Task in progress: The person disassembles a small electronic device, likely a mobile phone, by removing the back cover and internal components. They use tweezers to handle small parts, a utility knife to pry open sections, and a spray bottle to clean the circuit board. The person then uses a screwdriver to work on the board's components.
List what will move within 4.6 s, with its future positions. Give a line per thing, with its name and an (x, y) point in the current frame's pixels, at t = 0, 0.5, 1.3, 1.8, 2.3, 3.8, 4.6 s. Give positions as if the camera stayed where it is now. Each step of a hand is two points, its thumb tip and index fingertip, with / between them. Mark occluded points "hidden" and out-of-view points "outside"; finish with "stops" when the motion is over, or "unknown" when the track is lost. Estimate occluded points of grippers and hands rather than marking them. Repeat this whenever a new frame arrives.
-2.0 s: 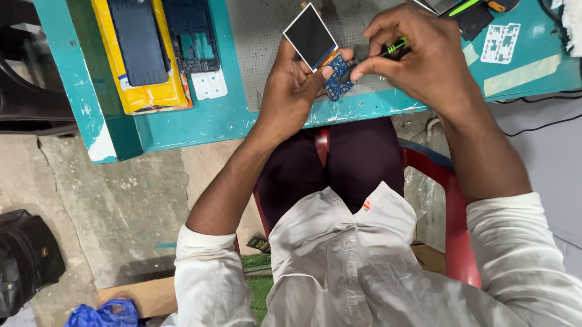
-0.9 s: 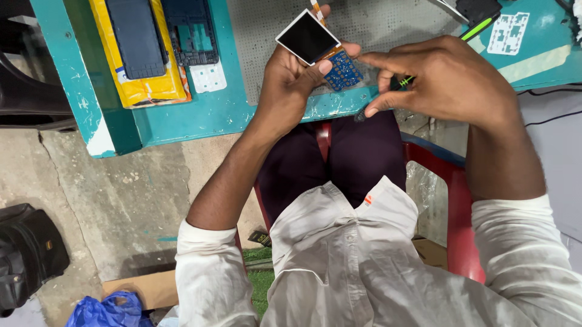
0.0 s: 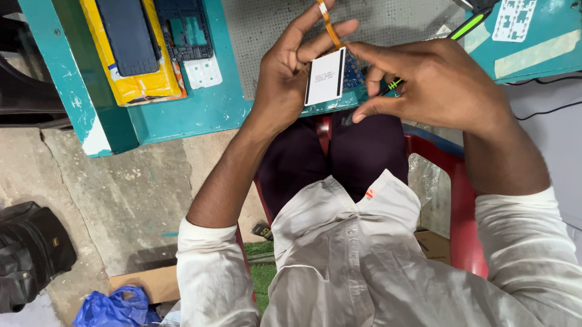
blue phone circuit board with attached LCD screen: (334, 73) (332, 70) (327, 46) (333, 50) (334, 44) (331, 43) (331, 51)
green and black toothbrush: (404, 79) (413, 77) (413, 74) (406, 50) (405, 41) (403, 15) (411, 34)
left hand: (331, 62)/(323, 3) (328, 59)/(323, 4) (328, 61)/(331, 19) (336, 63)/(338, 28) (337, 56)/(340, 26) (334, 48)/(339, 22) (334, 56)/(338, 34)
right hand: (360, 121)/(344, 43) (365, 119)/(352, 44) (367, 123)/(338, 34) (353, 77)/(359, 57) (346, 70)/(352, 52) (339, 62)/(348, 43) (345, 79)/(351, 63)

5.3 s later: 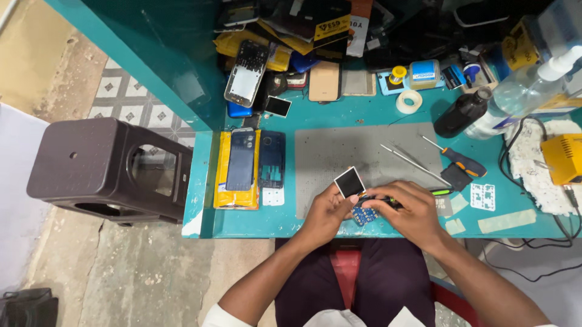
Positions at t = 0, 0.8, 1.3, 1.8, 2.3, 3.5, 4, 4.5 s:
blue phone circuit board with attached LCD screen: (356, 194) (350, 183) stops
green and black toothbrush: (402, 199) (396, 181) (388, 180) (389, 183) (393, 172) (391, 179) (400, 188) (399, 188)
left hand: (355, 198)/(358, 185) (348, 187)/(351, 172) (346, 181)/(349, 171) (352, 180)/(354, 169) (346, 181)/(348, 170) stops
right hand: (365, 206)/(371, 192) (360, 187)/(370, 171) (352, 191)/(360, 169) (355, 189)/(364, 167) (357, 181)/(371, 157) (358, 189)/(374, 169) (369, 202)/(381, 176) (371, 202)/(380, 182)

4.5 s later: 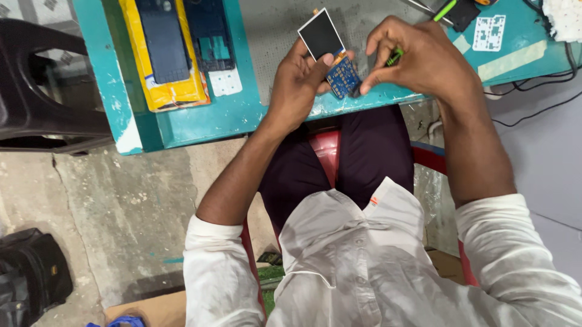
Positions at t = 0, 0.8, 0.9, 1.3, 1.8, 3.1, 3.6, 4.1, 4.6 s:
green and black toothbrush: (400, 53) (398, 44) (400, 51) (393, 50) (398, 50) (391, 51) (391, 44) stops
right hand: (362, 80)/(374, 49) (359, 68)/(376, 49) (361, 77)/(377, 60) (353, 84)/(365, 67) (357, 71)/(368, 63) (350, 73)/(364, 62) (349, 63)/(358, 58) (352, 57)/(360, 57) (350, 68)/(360, 64)

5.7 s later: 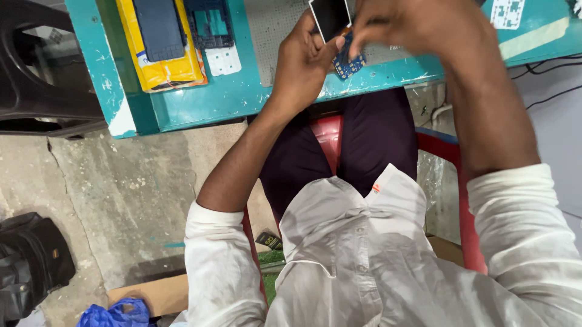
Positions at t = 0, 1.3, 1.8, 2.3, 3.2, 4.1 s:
green and black toothbrush: (391, 18) (401, 9) (408, 7) (415, 35) (418, 38) (417, 8)
left hand: (341, 41)/(337, 12) (335, 24)/(335, 9) (336, 31)/(330, 15) (338, 32)/(333, 9) (339, 35)/(328, 5) (330, 37)/(331, 12)
right hand: (346, 52)/(353, 42) (346, 32)/(361, 27) (361, 31)/(371, 23) (370, 58)/(385, 46) (376, 68)/(387, 53) (416, 32)/(399, 16)

